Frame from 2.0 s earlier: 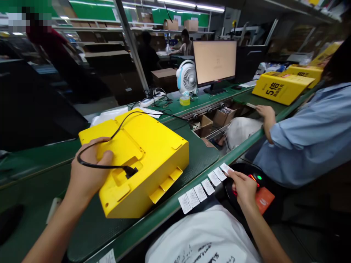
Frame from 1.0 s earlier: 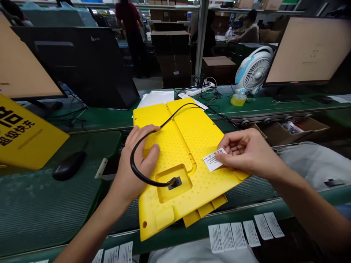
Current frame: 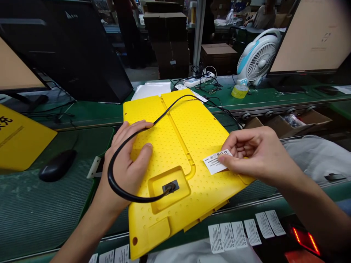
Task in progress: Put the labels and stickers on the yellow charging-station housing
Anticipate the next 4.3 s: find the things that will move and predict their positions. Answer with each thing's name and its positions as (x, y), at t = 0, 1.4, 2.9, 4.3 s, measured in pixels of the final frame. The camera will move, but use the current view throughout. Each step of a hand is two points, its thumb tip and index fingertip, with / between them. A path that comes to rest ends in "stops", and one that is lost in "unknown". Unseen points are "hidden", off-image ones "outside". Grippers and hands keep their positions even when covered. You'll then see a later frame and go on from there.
right hand: (218, 162)/(225, 162) (218, 165)/(226, 162) (217, 162)/(224, 163) (229, 153)/(230, 148)

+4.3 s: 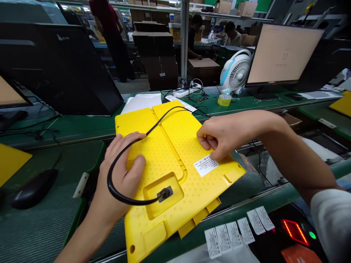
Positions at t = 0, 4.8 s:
yellow charging-station housing: (173, 172) (183, 161)
left hand: (142, 153)/(146, 140) (159, 114)/(159, 101)
right hand: (216, 157)/(216, 153) (146, 103)/(138, 97)

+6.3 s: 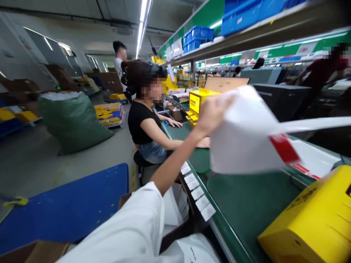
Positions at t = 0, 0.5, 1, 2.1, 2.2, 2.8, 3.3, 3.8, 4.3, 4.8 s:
red sticker strip: (285, 148) (328, 168) outside outside outside outside outside outside outside outside
white backing sheet: (247, 135) (160, 195) hidden hidden hidden hidden hidden hidden hidden hidden
left hand: (229, 100)/(228, 111) (163, 173)/(160, 176) (197, 138)/(198, 133) outside outside outside outside outside outside (348, 180)/(348, 183)

